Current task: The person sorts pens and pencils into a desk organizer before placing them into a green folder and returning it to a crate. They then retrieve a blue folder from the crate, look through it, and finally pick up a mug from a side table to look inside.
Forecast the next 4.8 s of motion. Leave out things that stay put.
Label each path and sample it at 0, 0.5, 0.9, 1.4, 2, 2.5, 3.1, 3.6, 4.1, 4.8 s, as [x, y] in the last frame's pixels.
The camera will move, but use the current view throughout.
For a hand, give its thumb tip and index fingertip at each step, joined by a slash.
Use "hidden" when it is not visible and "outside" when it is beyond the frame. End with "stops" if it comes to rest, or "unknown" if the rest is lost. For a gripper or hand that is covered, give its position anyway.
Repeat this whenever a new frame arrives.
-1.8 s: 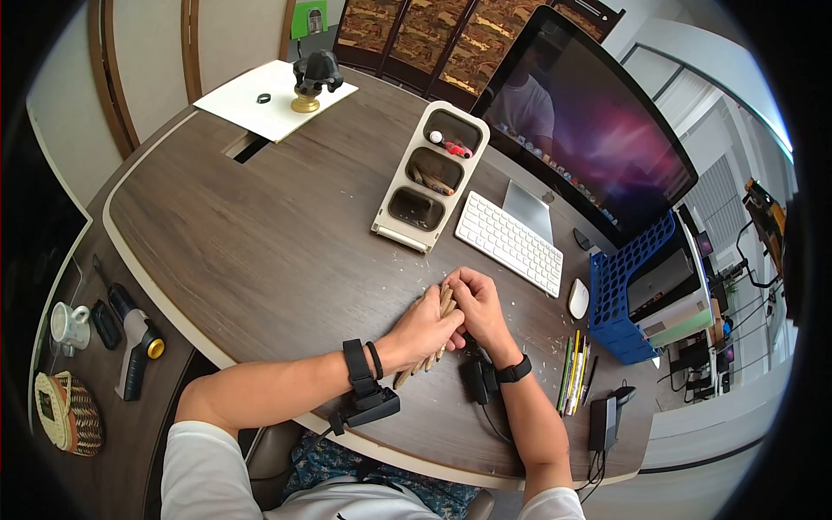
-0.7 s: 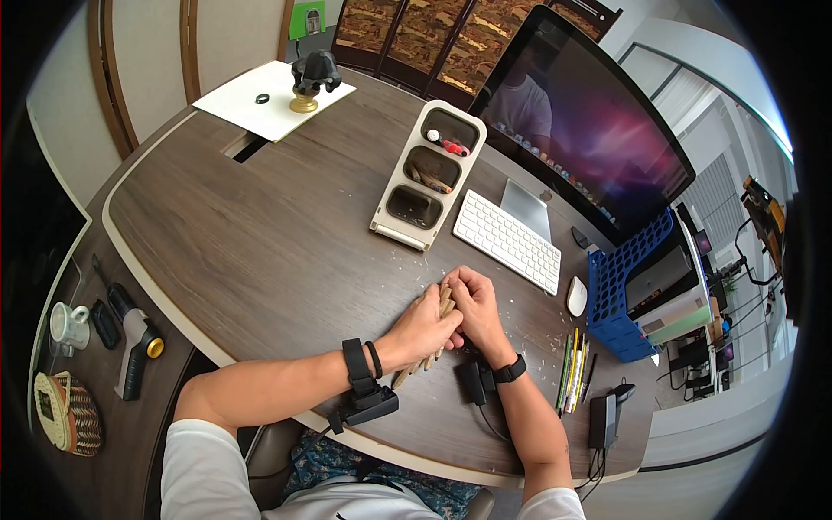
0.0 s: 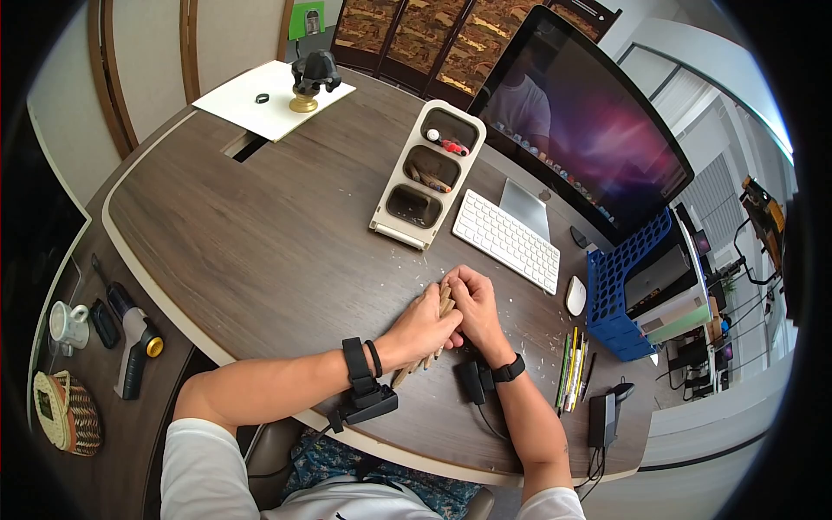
large bundle of wooden pencils: [432, 331] [432, 332] [431, 332] [431, 331] [432, 332] [436, 328] [451, 283] [450, 288] [414, 256] [438, 277]
single wooden pencil: hidden hidden hidden hidden hidden hidden [403, 375] [403, 375] [424, 340] hidden
left hand: [457, 309]/[449, 305] [456, 311]/[451, 303] [458, 310]/[449, 303] [456, 311]/[451, 303] [455, 313]/[451, 304] [457, 307]/[458, 298] [464, 288]/[463, 273] [471, 291]/[458, 294] [440, 230]/[429, 240] [463, 269]/[455, 267]
right hand: [450, 277]/[444, 290] [450, 277]/[444, 289] [450, 277]/[444, 290] [450, 277]/[444, 289] [451, 277]/[443, 290] [456, 270]/[446, 284] [426, 326]/[422, 284] [434, 362]/[463, 349] [463, 354]/[463, 351] [425, 320]/[445, 263]

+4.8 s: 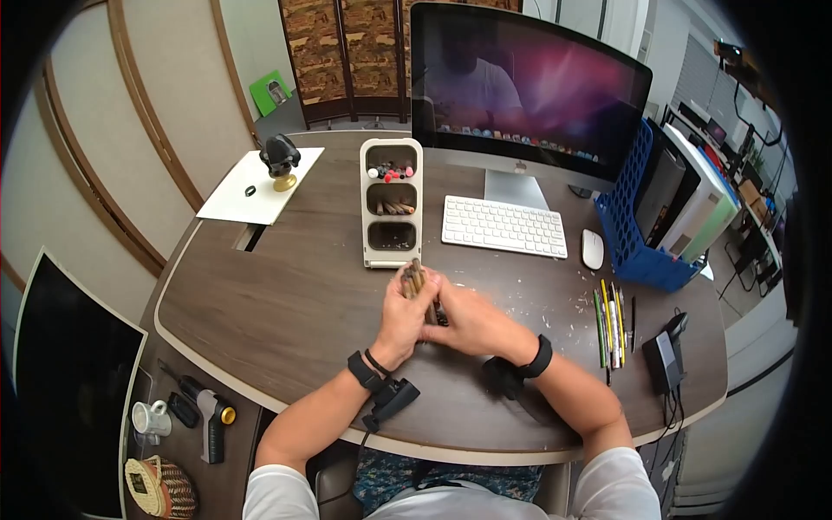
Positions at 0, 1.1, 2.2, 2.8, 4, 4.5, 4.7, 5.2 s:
large bundle of wooden pencils: [419, 289] [426, 301] [431, 327] [422, 305] [393, 249] [391, 240] stops
left hand: [436, 274]/[432, 275] [456, 299]/[453, 288] [452, 306]/[453, 290] [453, 299]/[460, 289] [375, 253]/[397, 258] [388, 260]/[417, 267] [393, 260]/[422, 269] [401, 265]/[428, 272]
right hand: [420, 328]/[422, 275] [418, 323]/[407, 303] [419, 333]/[410, 312] [415, 325]/[408, 302] [396, 238]/[385, 250] [433, 233]/[431, 225] [428, 220]/[422, 193] [395, 222]/[387, 194]

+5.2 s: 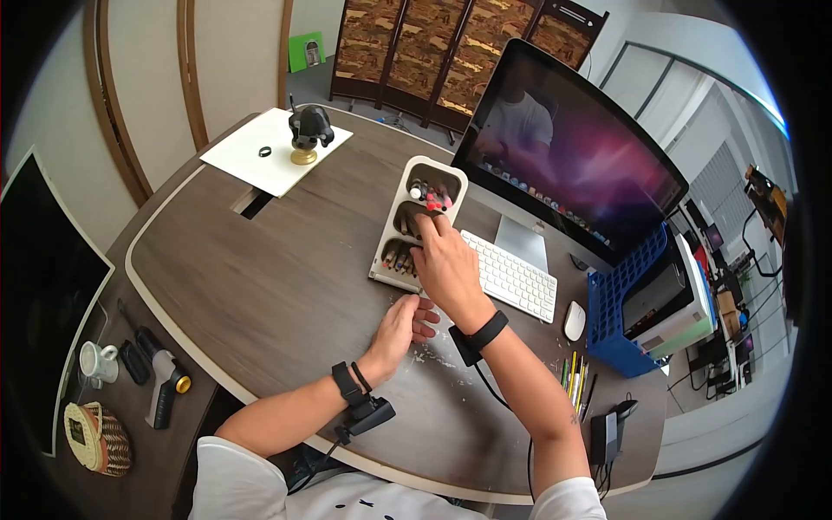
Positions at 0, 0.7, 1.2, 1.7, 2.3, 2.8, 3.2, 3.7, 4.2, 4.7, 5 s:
small bundle of wooden pencils: [413, 225] [414, 224] [480, 319] [472, 338] [464, 357] [467, 361] [464, 363] [460, 369] [442, 371] [449, 368] [461, 367]
bunch of assorted colored pens and pencils: [575, 385] [575, 385] [575, 385] [575, 385] [575, 385] [572, 387] [577, 389] [578, 385] [574, 356] [544, 335] [512, 337]
left hand: [411, 293]/[432, 305] [415, 295]/[435, 309] [410, 292]/[431, 299] [469, 375]/[470, 386] [464, 368]/[462, 372] [466, 371]/[465, 373] [460, 372]/[466, 372] [453, 374]/[459, 373] [431, 368]/[438, 363] [439, 378]/[445, 359] [440, 385]/[451, 357]
right hand: [419, 249]/[422, 220] [428, 243]/[415, 227] [494, 320]/[488, 309] [470, 369]/[470, 356] [554, 384]/[580, 369] [564, 394]/[592, 376] [572, 399]/[584, 387] [572, 400]/[582, 393] [560, 369]/[563, 363] [526, 325]/[529, 322] [495, 338]/[499, 336]

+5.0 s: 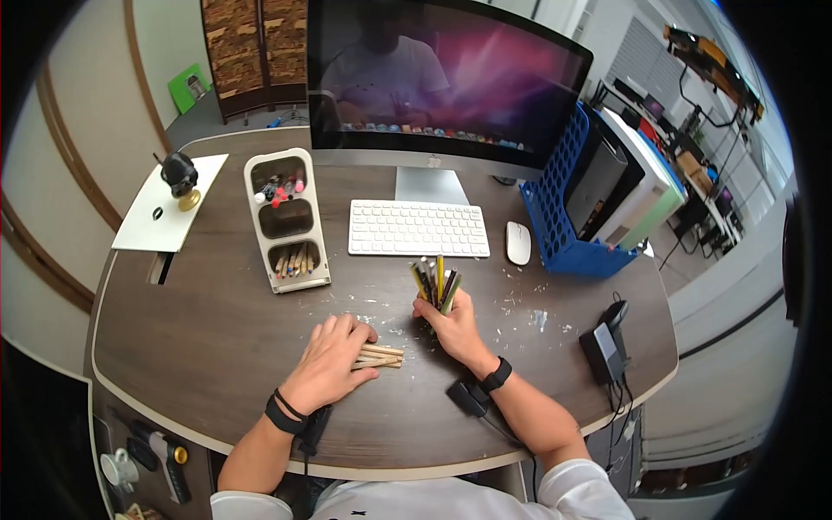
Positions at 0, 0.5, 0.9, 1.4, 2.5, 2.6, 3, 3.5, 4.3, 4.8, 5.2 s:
small bundle of wooden pencils: [372, 355] [353, 365] stops
bunch of assorted colored pens and pencils: [437, 294] [422, 314] [415, 344] [431, 343] [427, 355] [427, 351] [431, 352] [431, 341] [435, 335] [471, 314] [472, 316]
yellow pencil: hidden [407, 302] [391, 334] [406, 340] [406, 365] [405, 360] [403, 354] [410, 344] [418, 351] [409, 325] [450, 324]
left hand: [376, 374]/[372, 341] [398, 368]/[383, 305] [418, 347]/[426, 350] [436, 342]/[450, 331] [439, 361]/[441, 328] [432, 356]/[431, 319] [416, 341]/[414, 307] [394, 334]/[398, 309] [398, 340]/[398, 325] [370, 330]/[358, 328] [430, 364]/[425, 354]
right hand: [416, 302]/[420, 298] [399, 322]/[401, 316] [401, 371]/[398, 373] [425, 364]/[418, 372] [418, 380]/[418, 379] [419, 378]/[414, 376] [420, 368]/[406, 360] [418, 351]/[408, 353] [427, 341]/[413, 353] [465, 305]/[448, 315] [460, 315]/[445, 314]

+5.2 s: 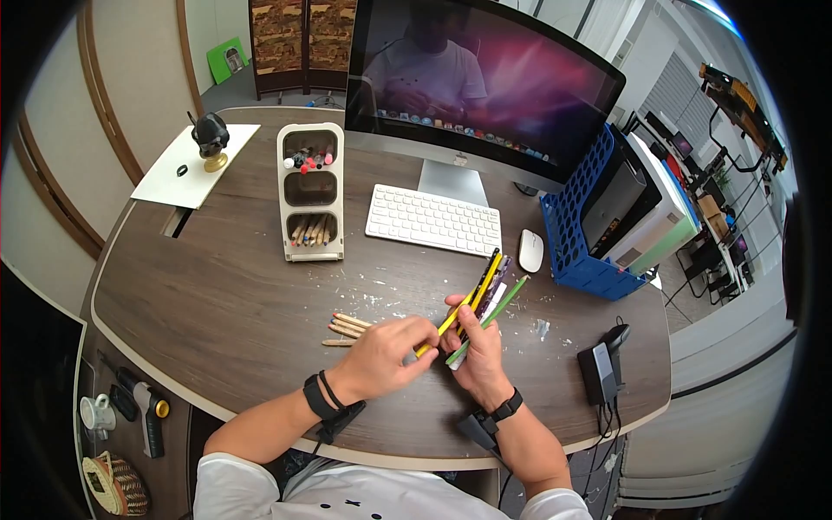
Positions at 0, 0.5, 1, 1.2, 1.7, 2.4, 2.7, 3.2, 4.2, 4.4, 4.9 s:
bunch of assorted colored pens and pencils: [478, 308] [441, 330] [421, 341] stops
yellow pencil: [455, 313] [422, 330] hidden hidden hidden hidden hidden hidden hidden hidden hidden
left hand: [429, 349]/[427, 338] [417, 319]/[406, 286] [417, 328]/[418, 304] [418, 327]/[418, 307] [415, 325]/[416, 306] stops
right hand: [467, 306]/[451, 304] [420, 345]/[417, 353] [403, 360]/[405, 360] unknown

